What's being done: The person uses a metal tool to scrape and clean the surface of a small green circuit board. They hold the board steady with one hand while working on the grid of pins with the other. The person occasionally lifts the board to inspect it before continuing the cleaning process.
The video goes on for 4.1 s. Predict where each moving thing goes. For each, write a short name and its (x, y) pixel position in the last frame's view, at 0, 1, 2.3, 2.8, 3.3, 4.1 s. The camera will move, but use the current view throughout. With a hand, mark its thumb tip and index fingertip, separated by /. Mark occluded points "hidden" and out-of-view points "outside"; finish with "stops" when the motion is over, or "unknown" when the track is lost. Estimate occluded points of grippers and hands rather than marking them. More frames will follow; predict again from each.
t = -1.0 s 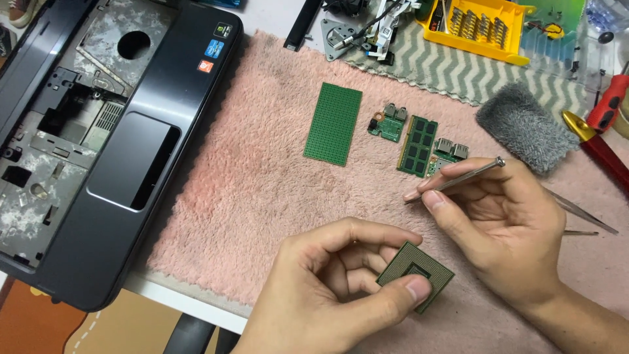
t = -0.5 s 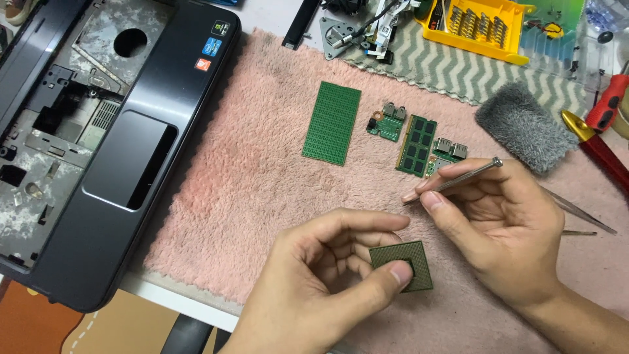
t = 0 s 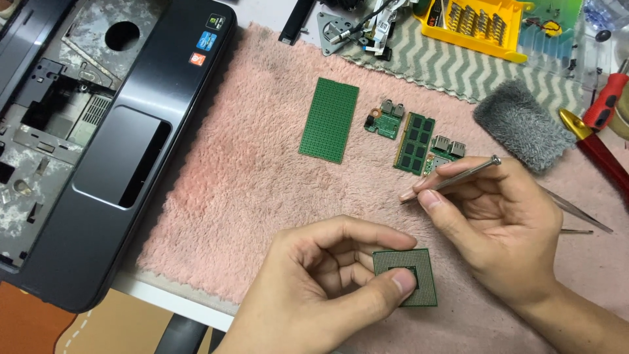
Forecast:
small square green CPU chip: (405, 277) (412, 294) (355, 218) stops
thin silver precision screwdriver: (450, 181) (450, 181) (436, 210) (422, 223) (413, 231) (406, 189)
left hand: (410, 281)/(415, 246) (422, 298)/(423, 260) (358, 240)/(354, 225) (361, 235)/(352, 222) (359, 236)/(348, 227) (358, 234)/(346, 229)
right hand: (427, 199)/(444, 177) (426, 198)/(445, 178) (406, 224)/(444, 195) (396, 239)/(431, 200) (392, 239)/(423, 223) (384, 195)/(422, 162)

